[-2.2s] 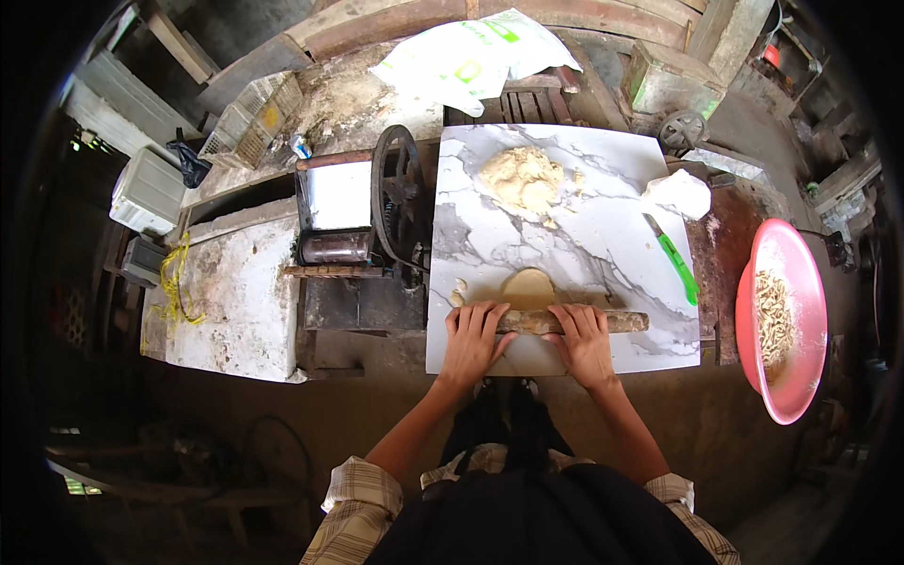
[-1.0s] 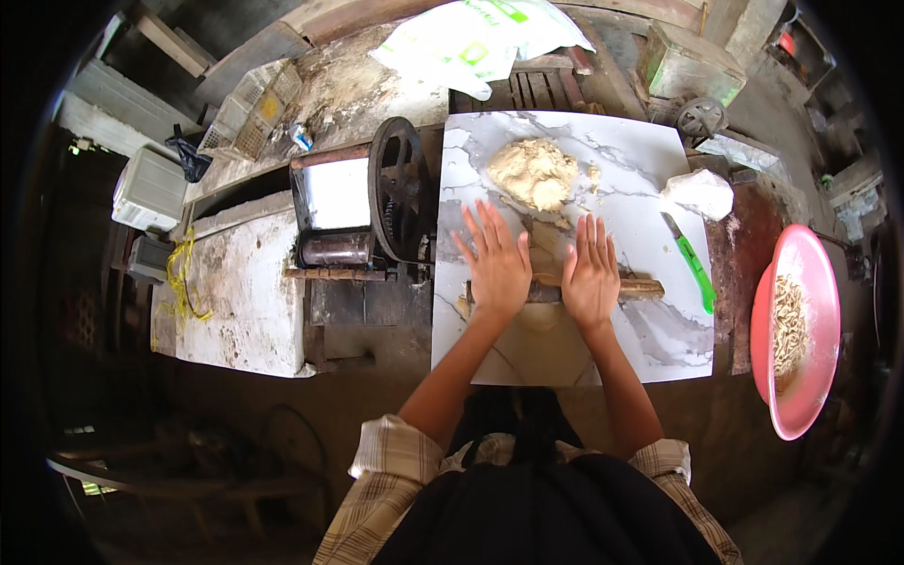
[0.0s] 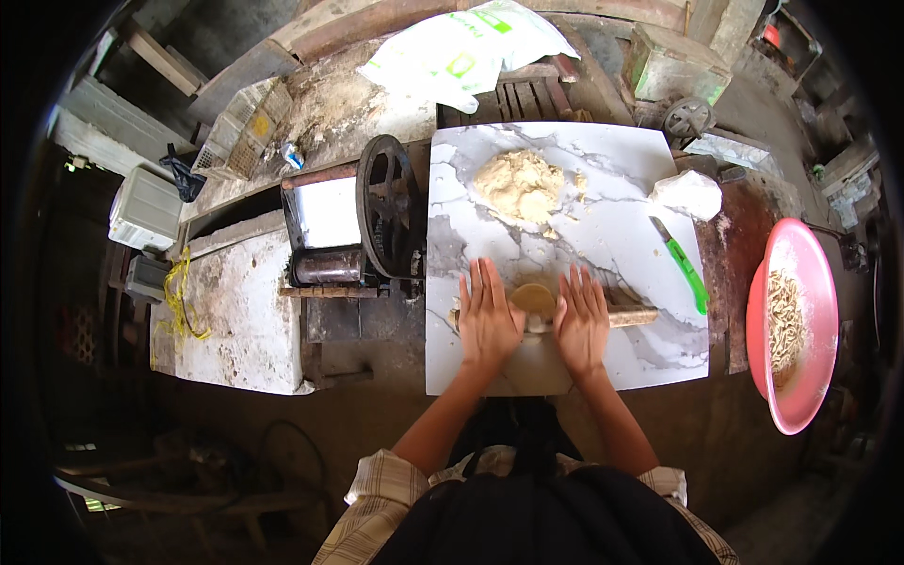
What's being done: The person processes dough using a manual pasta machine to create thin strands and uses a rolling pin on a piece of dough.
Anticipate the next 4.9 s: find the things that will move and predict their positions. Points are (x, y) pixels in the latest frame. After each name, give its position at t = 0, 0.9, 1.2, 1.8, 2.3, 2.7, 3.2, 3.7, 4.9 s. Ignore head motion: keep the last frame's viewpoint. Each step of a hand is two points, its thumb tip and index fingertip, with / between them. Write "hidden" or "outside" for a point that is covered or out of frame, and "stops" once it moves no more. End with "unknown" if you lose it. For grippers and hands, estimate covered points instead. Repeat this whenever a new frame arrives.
wooden rolling pin: (555, 319) (552, 292) (555, 323) (553, 329) (554, 323) (547, 301) (547, 298) (554, 314) (552, 316)
left hand: (509, 304)/(483, 262) (504, 256)/(475, 219) (521, 331)/(490, 291) (499, 328)/(489, 307) (498, 302)/(458, 279) (479, 259)/(433, 239) (489, 238)/(436, 218) (503, 271)/(465, 237) (504, 288)/(467, 256)
right hand: (564, 299)/(564, 273) (560, 256)/(574, 226) (556, 321)/(566, 286) (557, 330)/(560, 306) (552, 308)/(556, 274) (531, 260)/(543, 228) (542, 252)/(556, 217) (550, 293)/(565, 256) (546, 307)/(567, 274)

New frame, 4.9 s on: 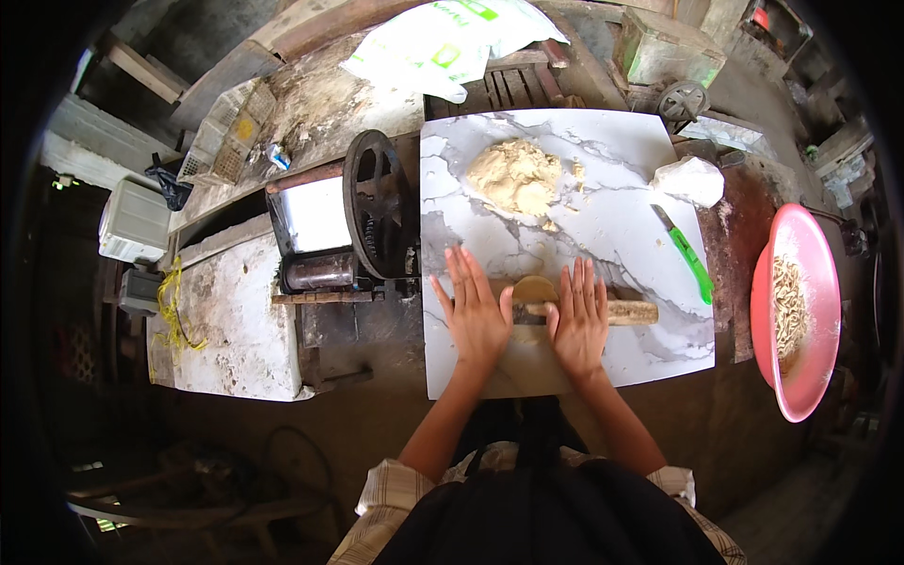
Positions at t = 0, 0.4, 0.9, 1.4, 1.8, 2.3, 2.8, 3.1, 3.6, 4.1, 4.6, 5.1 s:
wooden rolling pin: (557, 312) (558, 287) (547, 313) (537, 306) (542, 328) (542, 328) (541, 334) (542, 290) (539, 304) (541, 318) (558, 280) (558, 306)
left hand: (506, 285)/(465, 252) (507, 233)/(476, 199) (489, 307)/(489, 298) (482, 256)/(440, 233) (501, 309)/(453, 284) (508, 314)/(465, 284) (508, 318)/(478, 277) (507, 219)/(477, 182) (508, 256)/(475, 218) (498, 299)/(492, 281) (512, 252)/(499, 250) (504, 267)/(470, 229)
right hand: (549, 302)/(570, 267) (542, 264)/(558, 230) (553, 296)/(566, 290) (532, 254)/(547, 223) (550, 305)/(561, 267) (554, 317)/(563, 280) (558, 331)/(565, 298) (569, 238)/(587, 210) (560, 275)/(572, 245) (545, 308)/(569, 269) (582, 260)/(592, 263) (561, 283)/(579, 251)

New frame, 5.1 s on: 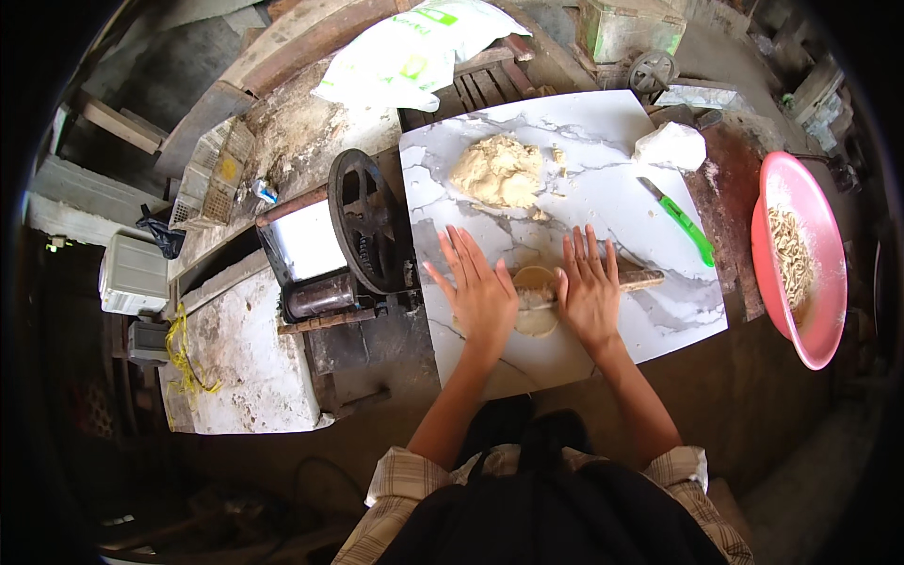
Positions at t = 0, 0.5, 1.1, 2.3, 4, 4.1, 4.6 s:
wooden rolling pin: (561, 294) (561, 298) (560, 297) (556, 304) (563, 302) (563, 315) (565, 318)
left hand: (500, 264)/(460, 231) (501, 284)/(463, 254) (504, 296)/(481, 260) (491, 282)/(482, 269) (512, 269)/(471, 240) (519, 294)/(482, 261) (520, 300)/(482, 269)
right hand: (560, 270)/(572, 236) (563, 286)/(575, 251) (566, 286)/(574, 251) (557, 268)/(566, 254) (561, 268)/(564, 229) (564, 293)/(567, 257) (562, 295)/(565, 264)

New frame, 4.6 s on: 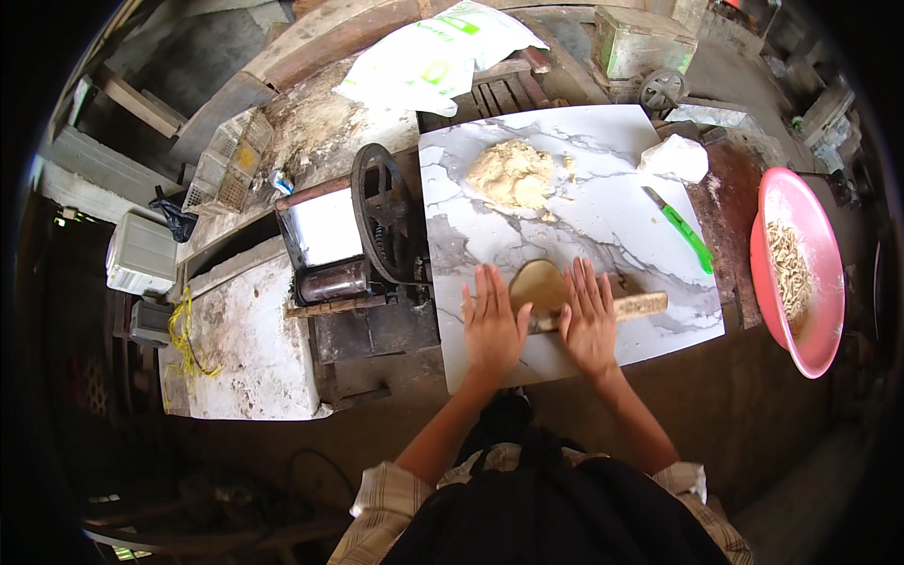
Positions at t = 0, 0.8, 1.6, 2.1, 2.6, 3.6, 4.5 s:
wooden rolling pin: (568, 315) (560, 281) (565, 286) (577, 301) (587, 272) (579, 289) (573, 256)
left hand: (526, 295)/(491, 264) (508, 231)/(478, 201) (516, 255)/(501, 231) (520, 288)/(519, 284) (519, 208)/(475, 183) (517, 245)/(479, 218) (508, 207)/(466, 186)
right hand: (566, 293)/(570, 264) (560, 236)/(569, 205) (557, 256)/(565, 239) (586, 277)/(595, 278) (570, 220)/(586, 196) (555, 260)/(572, 229) (548, 212)/(566, 186)

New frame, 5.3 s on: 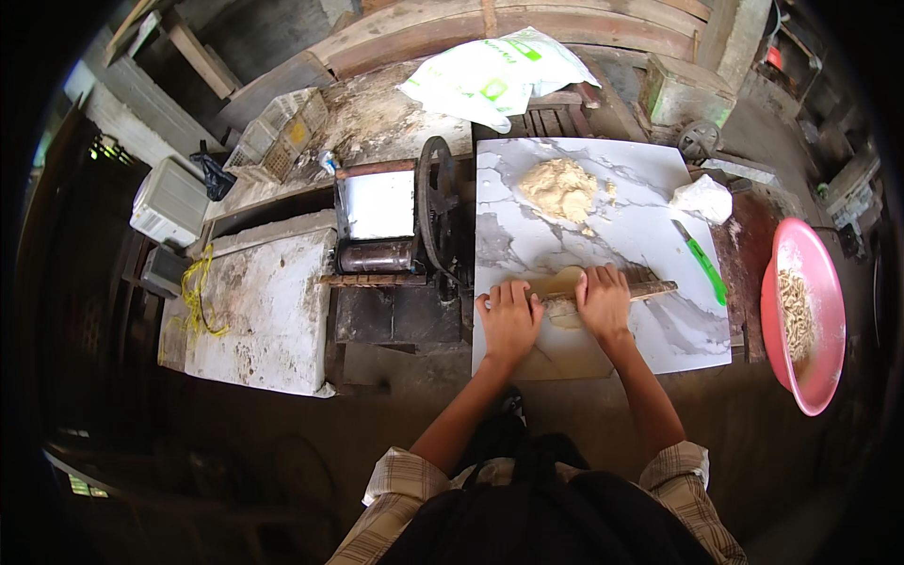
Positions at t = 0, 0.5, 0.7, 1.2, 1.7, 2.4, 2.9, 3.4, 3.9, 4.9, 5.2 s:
wooden rolling pin: (582, 299) (582, 278) (580, 286) (581, 279) (584, 274) (579, 291) (585, 274) (586, 279) (583, 303) (595, 305) (593, 302)
left hand: (532, 297)/(526, 286) (546, 227)/(508, 202) (547, 257)/(510, 231) (544, 233)/(512, 208) (545, 230)/(518, 205) (546, 254)/(514, 223) (550, 230)/(521, 201) (551, 238)/(525, 208) (544, 286)/(529, 261) (546, 280)/(543, 270) (543, 267)/(528, 236)
right hand: (581, 276)/(587, 281) (576, 230)/(594, 216) (575, 248)/(596, 224) (589, 231)/(616, 213) (592, 229)/(620, 209) (590, 264)/(608, 247) (600, 239)/(615, 223) (597, 247)/(609, 229) (596, 289)/(602, 269) (601, 275)/(606, 276) (580, 274)/(593, 258)

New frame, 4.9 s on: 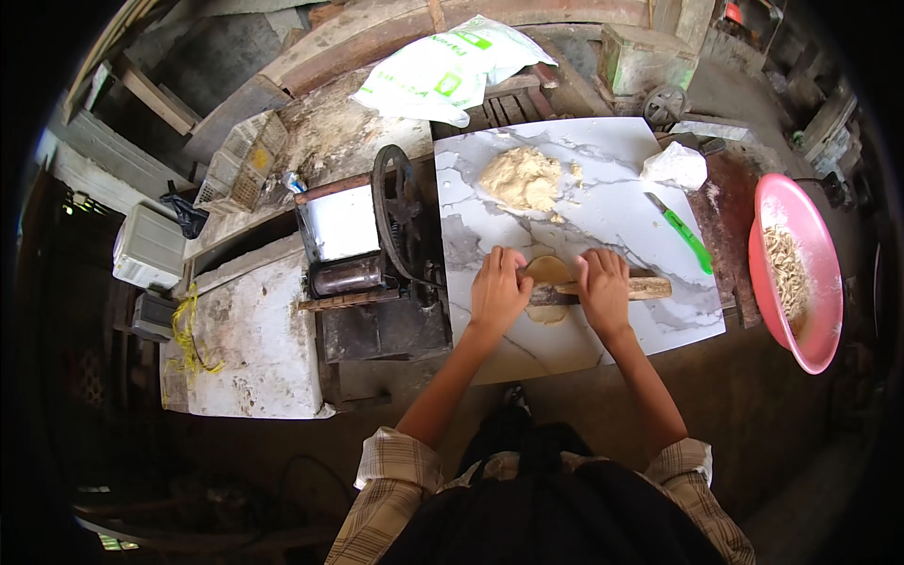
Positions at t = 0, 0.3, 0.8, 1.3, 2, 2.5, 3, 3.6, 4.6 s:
wooden rolling pin: (576, 292) (574, 289) (574, 289) (576, 268) (576, 268) (573, 280) (576, 305) (645, 244) (660, 240)
green-handled knife: (682, 232) (682, 232) (682, 232) (682, 232) (682, 232) (682, 232) (682, 232) (682, 232) (672, 204)
left hand: (523, 274)/(517, 264) (518, 260)/(499, 231) (517, 261)/(496, 227) (519, 225)/(497, 193) (527, 230)/(500, 196) (521, 254)/(505, 220) (544, 321)/(545, 285) (626, 241)/(636, 213) (660, 205)/(639, 171)
right hand: (578, 261)/(584, 261) (557, 263)/(569, 244) unknown

